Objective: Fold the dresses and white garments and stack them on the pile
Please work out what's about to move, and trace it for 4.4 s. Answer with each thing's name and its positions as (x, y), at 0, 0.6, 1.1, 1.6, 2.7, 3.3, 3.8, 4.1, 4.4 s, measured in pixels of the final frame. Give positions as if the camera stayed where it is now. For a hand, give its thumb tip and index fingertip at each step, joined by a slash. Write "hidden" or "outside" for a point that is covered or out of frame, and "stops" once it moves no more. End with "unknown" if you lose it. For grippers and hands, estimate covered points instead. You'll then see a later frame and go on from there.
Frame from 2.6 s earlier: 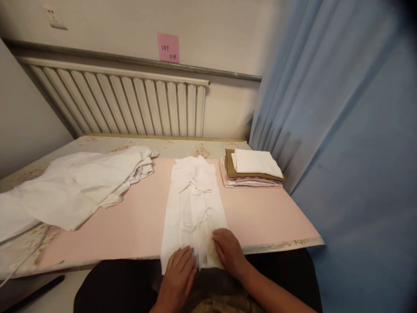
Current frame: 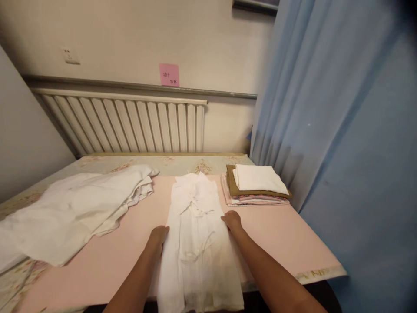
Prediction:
right hand: (222, 211)/(224, 210) (226, 223)/(227, 224) (231, 257)/(234, 258) (239, 268)/(241, 270) (239, 233)/(237, 237) stops

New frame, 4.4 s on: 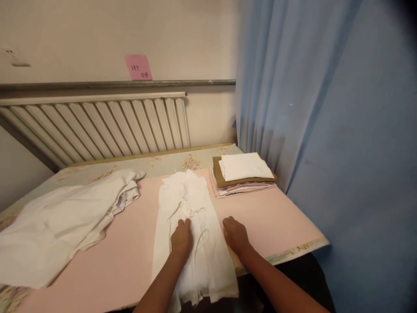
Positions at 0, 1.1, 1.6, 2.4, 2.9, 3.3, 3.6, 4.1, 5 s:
left hand: (188, 227)/(190, 227) (187, 223)/(188, 227) (185, 226)/(187, 227) (183, 228)/(185, 221) (194, 229)/(199, 221) (199, 228)/(203, 226) (197, 215)/(199, 214) (195, 209)/(198, 209) (167, 244)/(164, 232)

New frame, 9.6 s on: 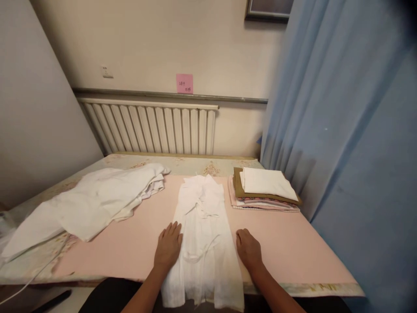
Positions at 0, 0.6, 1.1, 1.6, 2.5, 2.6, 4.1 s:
white garment with ties: (203, 234) (203, 234) (203, 234) (203, 234) (203, 237) (202, 237) (203, 223)
left hand: (180, 234)/(181, 225) (179, 235)/(181, 226) (179, 235)/(180, 226) (178, 247)/(181, 234) (155, 280)/(176, 256) (160, 278)/(177, 259) (181, 239)/(178, 245)
right hand: (241, 235)/(239, 239) (243, 233)/(239, 236) (211, 248)/(208, 234) (226, 267)/(219, 247) (244, 283)/(230, 265) (241, 281)/(229, 265) (228, 235)/(229, 241)

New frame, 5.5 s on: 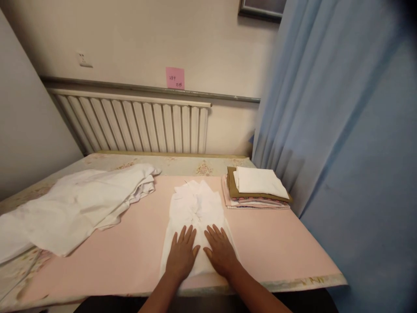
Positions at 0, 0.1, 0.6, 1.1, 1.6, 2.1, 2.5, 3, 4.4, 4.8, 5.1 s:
left hand: (196, 245)/(197, 230) (195, 244)/(195, 229) (190, 243)/(190, 229) (185, 237)/(187, 224) (182, 236)/(186, 225) stops

